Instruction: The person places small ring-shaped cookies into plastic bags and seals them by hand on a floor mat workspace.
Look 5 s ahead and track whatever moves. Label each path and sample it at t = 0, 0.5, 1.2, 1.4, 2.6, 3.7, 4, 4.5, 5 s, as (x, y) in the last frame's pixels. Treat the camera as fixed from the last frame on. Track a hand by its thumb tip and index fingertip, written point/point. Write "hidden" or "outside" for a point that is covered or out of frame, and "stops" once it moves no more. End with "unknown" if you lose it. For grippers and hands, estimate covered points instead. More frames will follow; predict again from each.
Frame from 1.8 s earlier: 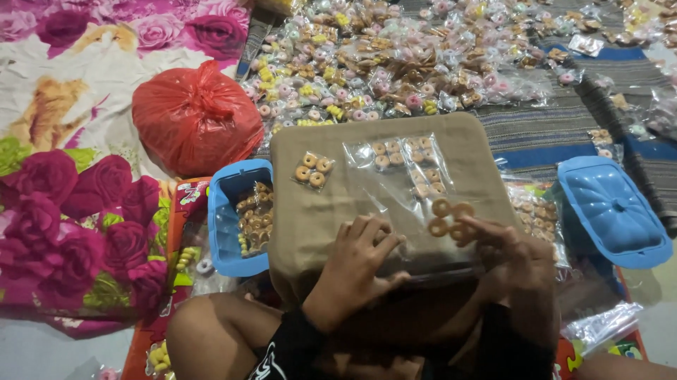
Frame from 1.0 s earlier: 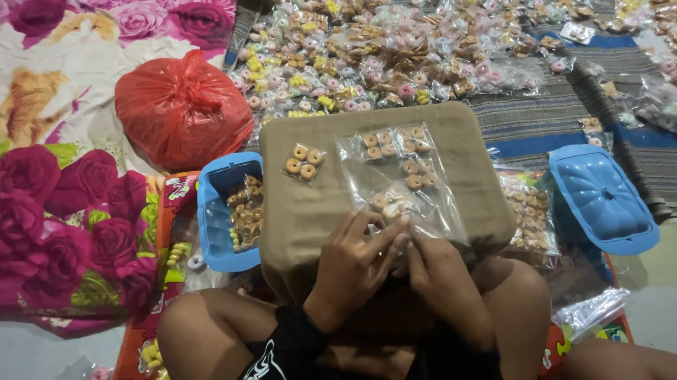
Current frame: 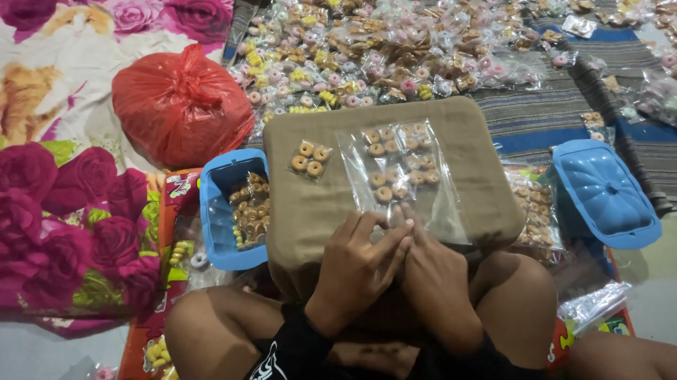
clear zip bag of cookie packets: (402, 185) (404, 188) (409, 197) (409, 197) (411, 187) (406, 187) (404, 193) stops
small packet of four ring cookies: (389, 185) (387, 178) (393, 171) stops
small packet of four ring cookies: (311, 159) (311, 159) (315, 157) (332, 172) (436, 265) (437, 203) stops
left hand: (405, 241)/(409, 221) (402, 242)/(405, 222) (328, 174)/(306, 138) (321, 177)/(320, 145) (412, 241)/(411, 233) (416, 244)/(416, 234) (366, 229)/(364, 212) (267, 190)/(248, 198) (246, 187)/(240, 188)
right hand: (404, 255)/(405, 215) (393, 246)/(388, 193) (414, 278)/(417, 227) (441, 351)/(424, 304) (470, 301)/(448, 276) (407, 263)/(424, 238) (405, 296)/(422, 257) (349, 329)/(352, 327) (351, 323)/(356, 324)

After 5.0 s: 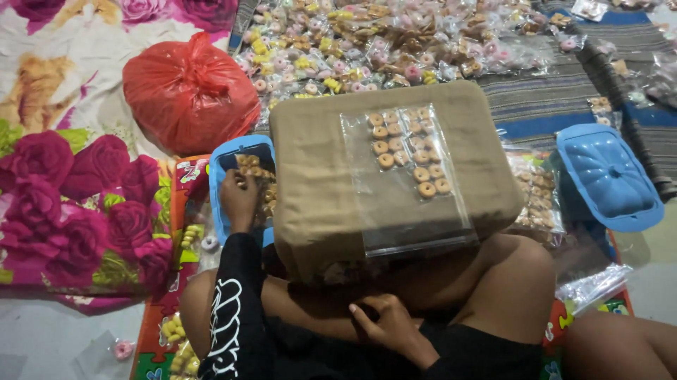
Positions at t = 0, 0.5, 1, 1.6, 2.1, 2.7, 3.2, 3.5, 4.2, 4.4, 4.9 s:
clear zip bag of cookie packets: (405, 177) (405, 177) (405, 177) (402, 177) (402, 185) (410, 178) (410, 179) (409, 182) (427, 176) (440, 183) (442, 192)
small packet of four ring cookies: (390, 153) (390, 153) (390, 153) (390, 153) (390, 153) (390, 153) (390, 153) (390, 153) (401, 169) (414, 183) (417, 200)
small packet of four ring cookies: (432, 180) (432, 180) (432, 180) (432, 180) (432, 180) (432, 180) (432, 180) (432, 180) (449, 170) (462, 172) (464, 182)
small packet of four ring cookies: (249, 167) (237, 171) (423, 236) (425, 245) (410, 254) (402, 199) (409, 189) (405, 189) (427, 191) (445, 199) (452, 212)
left hand: (250, 177)/(244, 178) (239, 191)/(231, 185) (424, 259)/(416, 248) (399, 219)/(400, 202) (408, 224)/(403, 204) (420, 233)/(419, 218) (424, 238)/(421, 227) (388, 206)/(390, 187) (351, 198)/(376, 168) (371, 221)/(382, 198) (395, 211)/(395, 208)
right hand: (355, 309)/(359, 309) (375, 311)/(365, 283) (449, 297)/(436, 246) (459, 281)/(443, 256) (430, 302)/(417, 269) (404, 263)/(409, 236) (408, 260)/(421, 257) (411, 267)/(411, 232) (465, 256)/(470, 250) (498, 245)/(502, 242) (491, 250)/(529, 225)

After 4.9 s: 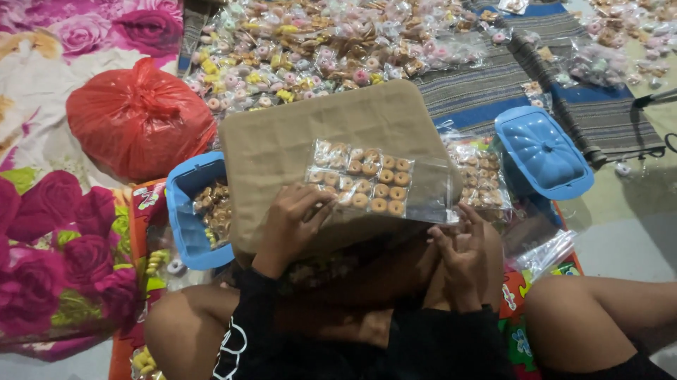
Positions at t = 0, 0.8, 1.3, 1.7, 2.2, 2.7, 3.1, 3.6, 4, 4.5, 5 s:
clear zip bag of cookie packets: (378, 183) (369, 181) (370, 193) (370, 196) (368, 201) (488, 163) (534, 140) (476, 169) (479, 180) stops
small packet of four ring cookies: (354, 192) (354, 195) (357, 209) (363, 214) (361, 219) (471, 186) hidden hidden hidden hidden hidden
small packet of four ring cookies: (396, 171) (389, 168) (393, 179) (397, 180) (396, 187) (515, 148) hidden hidden hidden hidden hidden
small packet of four ring cookies: (388, 199) (391, 197) (397, 207) (402, 212) (396, 219) (517, 182) hidden hidden hidden hidden hidden
clear plastic zip bag: hidden hidden hidden hidden hidden hidden hidden hidden hidden (534, 238) (576, 241)
left hand: (334, 205)/(333, 202) (339, 199)/(326, 186) (345, 216)/(334, 206) (348, 218)/(331, 211) (347, 219)/(328, 208) (337, 217)/(328, 191) (324, 204)/(333, 193) (308, 218)/(306, 204) (190, 248)/(188, 243) (198, 257)/(190, 258) (194, 255)/(188, 254)
right hand: (430, 231)/(460, 204) (425, 201)/(421, 214) (434, 193)/(442, 190) (437, 196)/(450, 178) (414, 220)/(435, 194) (539, 183)/(611, 143) (559, 154)/(618, 140) (517, 171)/(513, 175) (553, 210)/(569, 215) (502, 252)/(518, 260) (600, 238)/(591, 245)

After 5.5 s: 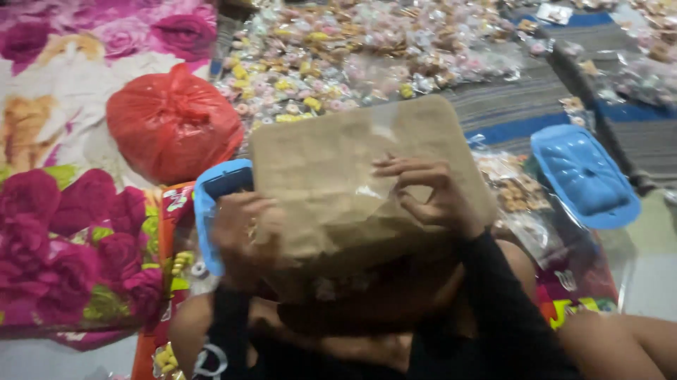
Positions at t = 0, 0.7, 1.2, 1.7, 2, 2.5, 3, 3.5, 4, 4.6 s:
clear plastic zip bag: (376, 142) (334, 168) (319, 193) (326, 200) (351, 179) (353, 186) (348, 180) (354, 174) (363, 168) (362, 163)
handful of ring cookie packets: hidden hidden hidden hidden (247, 198) (244, 201) (231, 206) (270, 171) (321, 177) (323, 175)
left hand: (277, 217)/(276, 200) (339, 223)/(339, 222) (348, 227)/(349, 211) (236, 197)/(223, 182) (262, 205)/(231, 191) (254, 209)/(231, 197) (213, 200)/(206, 194) (257, 151)/(253, 144) (287, 167)/(305, 147) (309, 217)/(299, 183)
right hand: (398, 197)/(396, 198) (391, 180)/(380, 182) (374, 204)/(390, 164) (401, 193)/(402, 165) (417, 189)/(414, 168) (412, 188)/(408, 181) (416, 184)/(412, 180) (413, 183)/(408, 178) (414, 179)/(408, 174) (424, 195)/(426, 176)

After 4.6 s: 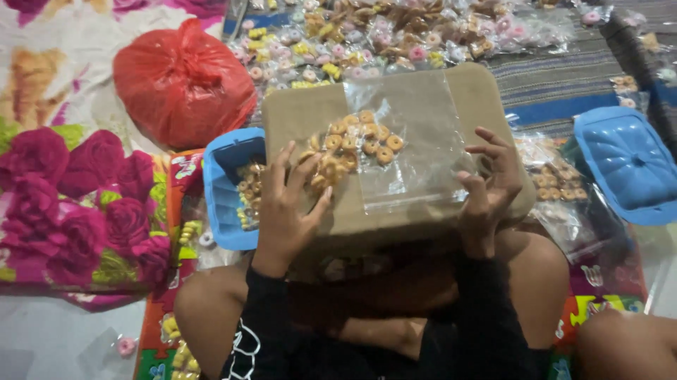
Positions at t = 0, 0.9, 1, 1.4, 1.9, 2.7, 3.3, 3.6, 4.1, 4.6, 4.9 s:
clear plastic zip bag: (405, 142) (405, 142) (405, 142) (407, 129) (436, 136) (414, 133) (386, 127) (411, 128) (426, 130) (431, 128) (429, 136)
handful of ring cookie packets: (347, 150) (338, 148) (338, 148) (333, 148) (316, 152) stops
small packet of four ring cookies: hidden (400, 199) (427, 181) (439, 159) (465, 164) (476, 161) (439, 186) (435, 188) (439, 193) (421, 170) (426, 172)
left hand: (330, 195)/(321, 159) (415, 222)/(402, 181) (419, 207)/(413, 154) (372, 156)/(360, 133) (369, 188)/(356, 160) (419, 181)/(416, 173) (414, 196)/(412, 174) (411, 180)/(415, 174) (415, 172)/(424, 160) (425, 182)/(432, 170) (428, 182)/(434, 170)
right hand: (459, 174)/(461, 153) (411, 209)/(422, 179) (440, 188)/(450, 169) (447, 167)/(460, 155) (471, 168)/(489, 160) (497, 166)/(496, 155) (463, 200)/(456, 184) (458, 206)/(450, 188) (463, 205)/(453, 185) (436, 205)/(446, 163) (435, 193)/(442, 178)

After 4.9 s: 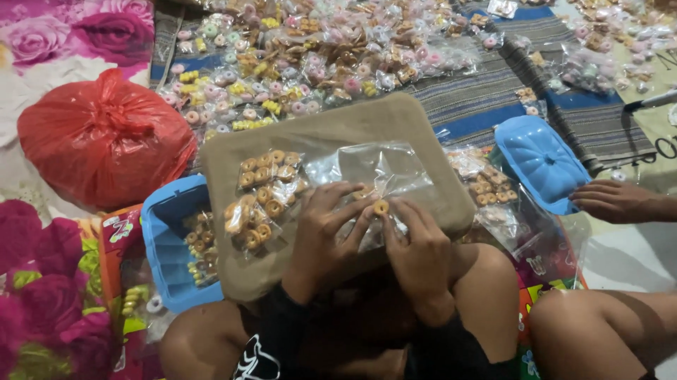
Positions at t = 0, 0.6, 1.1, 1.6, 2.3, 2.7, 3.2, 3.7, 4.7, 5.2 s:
clear plastic zip bag: (372, 182) (366, 183) (362, 176) (354, 163) (366, 177) (368, 174) (377, 172) (373, 168) (363, 165) (359, 179)
small packet of four ring cookies: (372, 201) (378, 199) (379, 168) (390, 159) (377, 157) (373, 138) (381, 129) (389, 125) (376, 114) (361, 124)
left hand: (376, 213)/(380, 200) (382, 228)/(388, 212) (387, 225)/(391, 210) (387, 223)/(388, 211) (401, 227)/(405, 209) (406, 229)/(408, 214) (377, 224)/(373, 192) (387, 227)/(384, 196) (395, 253)/(364, 193) (371, 145)/(361, 143)
right hand: (383, 219)/(388, 205) (387, 259)/(386, 226) (372, 245)/(378, 203) (381, 252)/(403, 229) (374, 215)/(369, 188) (362, 211)/(358, 178) (371, 201)/(371, 171) (373, 206)/(375, 170) (341, 217)/(354, 156) (338, 220)/(359, 152)

